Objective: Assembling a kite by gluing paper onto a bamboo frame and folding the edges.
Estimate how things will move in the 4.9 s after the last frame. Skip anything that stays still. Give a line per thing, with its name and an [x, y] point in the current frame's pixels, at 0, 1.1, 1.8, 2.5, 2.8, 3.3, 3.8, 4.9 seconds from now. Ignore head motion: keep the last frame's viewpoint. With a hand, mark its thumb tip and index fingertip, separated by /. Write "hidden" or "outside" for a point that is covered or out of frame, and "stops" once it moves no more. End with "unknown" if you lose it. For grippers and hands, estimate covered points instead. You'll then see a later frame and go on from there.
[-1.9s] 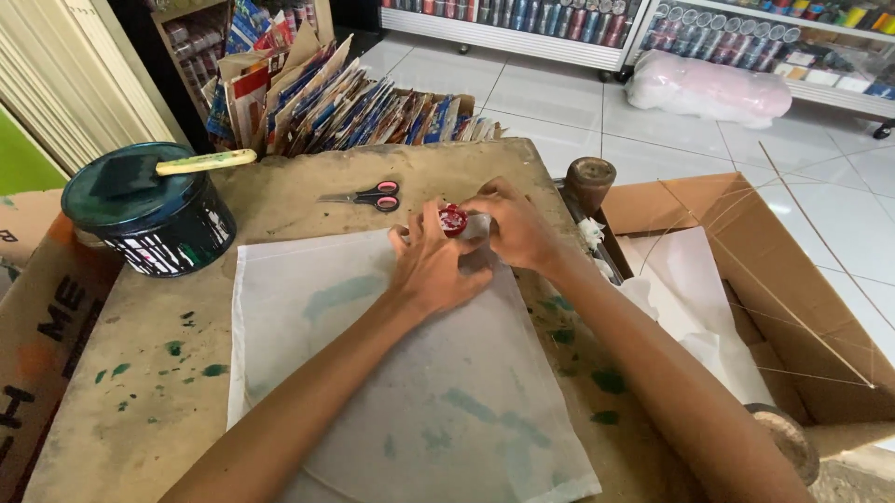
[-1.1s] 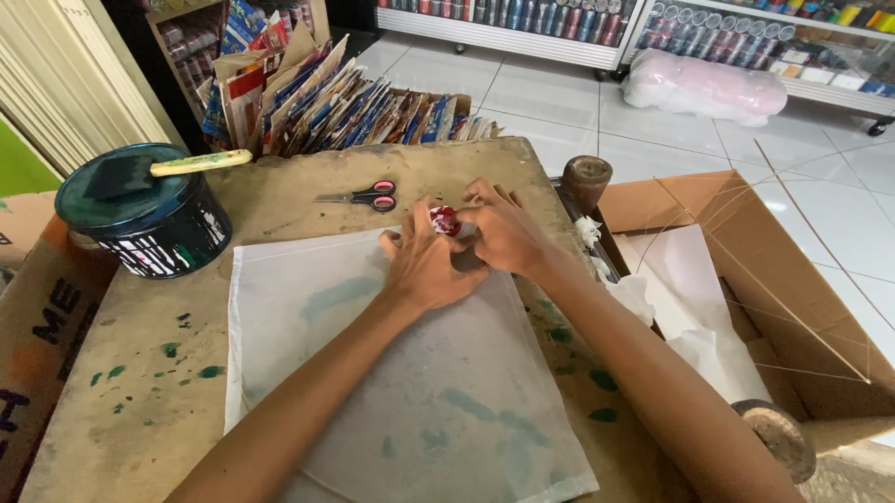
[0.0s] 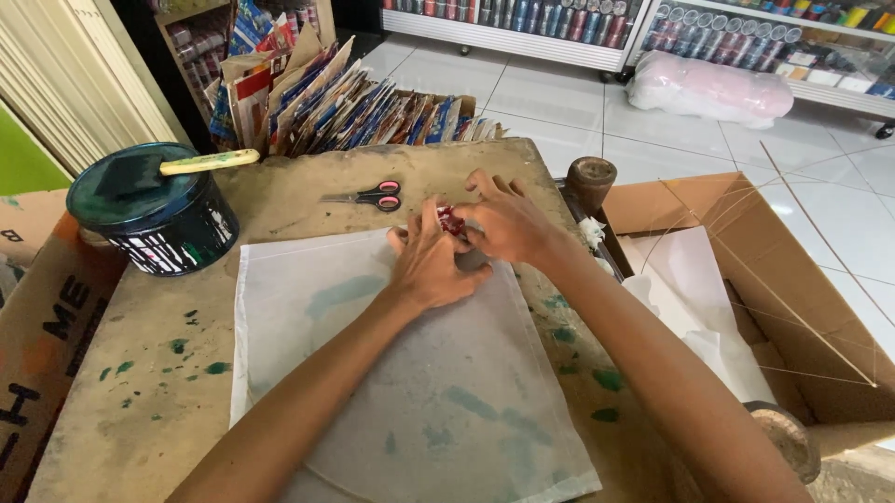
left hand: [488, 273]/[472, 255] [488, 271]/[475, 255] [485, 271]/[476, 252] [495, 275]/[483, 245] [497, 275]/[488, 242] [502, 290]/[500, 274] [514, 312]/[502, 281] [532, 343]/[503, 280]
right hand: [466, 233]/[452, 217] [467, 234]/[458, 220] [465, 235]/[448, 212] [491, 219]/[479, 203] [551, 280]/[524, 273] [544, 292]/[517, 283] [546, 308]/[518, 290] [563, 343]/[529, 321]

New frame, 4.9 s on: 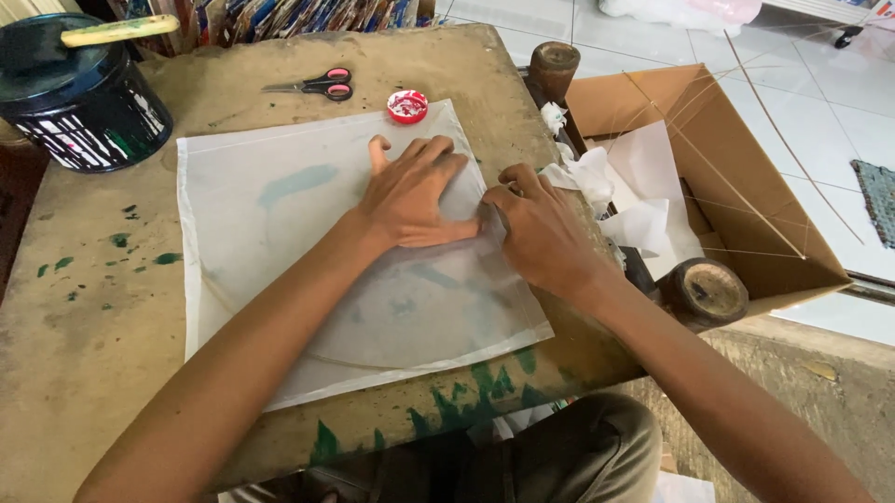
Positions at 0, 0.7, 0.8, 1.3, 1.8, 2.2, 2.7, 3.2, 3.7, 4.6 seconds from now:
left hand: [490, 222]/[461, 166] [497, 242]/[463, 163] [499, 241]/[463, 161] [417, 154]/[376, 106] [427, 109]/[377, 82] [420, 128]/[382, 76] [424, 129]/[387, 79] [420, 126]/[376, 86] [466, 216]/[482, 201] [483, 244]/[484, 215]
right hand: [520, 222]/[487, 205] [529, 251]/[498, 229] [536, 242]/[505, 219] [473, 139]/[455, 113] [447, 120]/[413, 97] [452, 121]/[412, 91] [448, 132]/[407, 100] [474, 138]/[437, 108] [543, 232]/[506, 212] [522, 224]/[495, 217]

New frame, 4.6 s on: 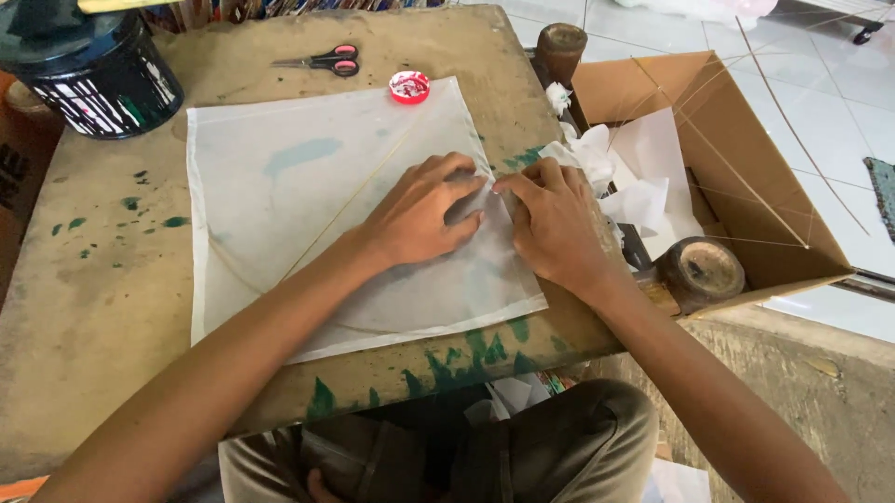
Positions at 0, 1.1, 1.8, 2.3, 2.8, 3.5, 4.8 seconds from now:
left hand: [483, 216]/[485, 189] [502, 246]/[483, 186] [502, 247]/[484, 185] [506, 269]/[485, 201] [480, 239]/[445, 168] [505, 333]/[495, 256] [413, 108]/[383, 52]
right hand: [522, 199]/[495, 192] [524, 223]/[498, 214] [538, 258]/[509, 244] [553, 204]/[530, 167] [535, 171]/[517, 135] [516, 132]/[499, 103] [438, 102]/[401, 88]

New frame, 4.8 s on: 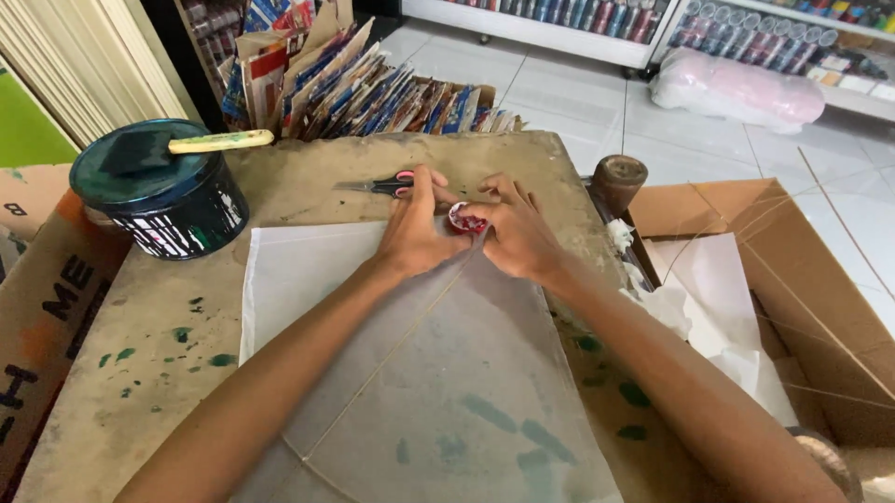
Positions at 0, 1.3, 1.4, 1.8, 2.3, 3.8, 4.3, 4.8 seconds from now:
left hand: [469, 242]/[445, 188] outside/[543, 472] outside/[565, 476] outside/[587, 455] [561, 483]/[583, 465] [533, 448]/[566, 435] [540, 457]/[569, 457] [580, 498]/[576, 464]
right hand: [494, 232]/[458, 216] [613, 386]/[586, 357] [624, 411]/[592, 383] [629, 486]/[618, 465] [651, 485]/[609, 454] [614, 471]/[583, 448] outside/[594, 491] outside/[601, 502]

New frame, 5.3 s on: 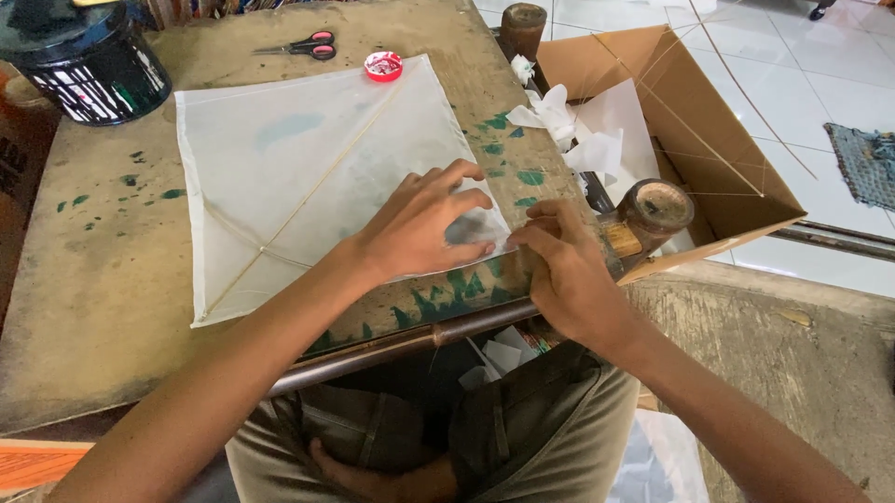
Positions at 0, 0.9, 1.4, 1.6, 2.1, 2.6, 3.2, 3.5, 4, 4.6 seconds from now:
red bottle cap with white glue: [383, 66] [383, 66] [383, 66] [383, 66] [383, 66] [375, 52] [366, 19] hidden hidden hidden
white paper kite with bamboo frame: [333, 182] [333, 182] [333, 182] [333, 182] [333, 182] [333, 182] [333, 182] [347, 175] [347, 159] [356, 202]
left hand: [488, 246]/[484, 213] [490, 246]/[487, 179] [488, 247]/[478, 193] [491, 249]/[480, 192] [422, 132]/[404, 91] [383, 71]/[351, 21] [389, 28]/[369, 3] [429, 39]/[420, 35] [419, 16]/outside [276, 52]/[274, 22]
right hand: [531, 245]/[505, 244] [529, 253]/[504, 228] [553, 241]/[516, 244] [539, 219]/[496, 202] [486, 131]/[474, 89] [403, 63]/[398, 21] [418, 24]/[410, 4] [448, 26]/[442, 10] [426, 65]/[442, 23] [350, 84]/[316, 19]

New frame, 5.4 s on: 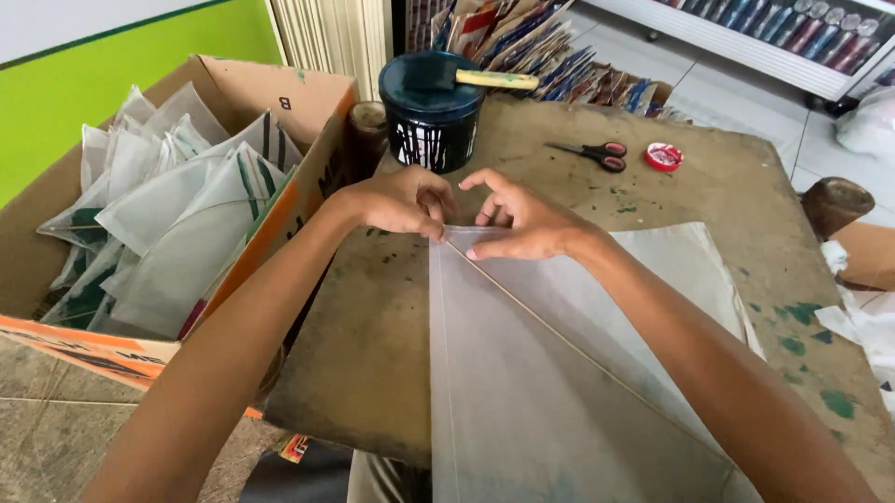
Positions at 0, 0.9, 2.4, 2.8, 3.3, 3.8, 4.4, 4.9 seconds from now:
white paper kite with bamboo frame: [594, 366] [569, 348] stops
left hand: [447, 240]/[457, 218] [421, 238]/[436, 218] [413, 239]/[426, 237] [408, 241]/[424, 235] [404, 247]/[420, 239] [405, 247]/[425, 237] [409, 247]/[427, 241] [408, 248]/[430, 245]
right hand: [473, 263]/[463, 192] [447, 257]/[434, 192] [460, 243]/[435, 206] [462, 244]/[435, 208] [461, 247]/[432, 213] [459, 247]/[433, 214] [466, 245]/[441, 219] [466, 245]/[443, 218]

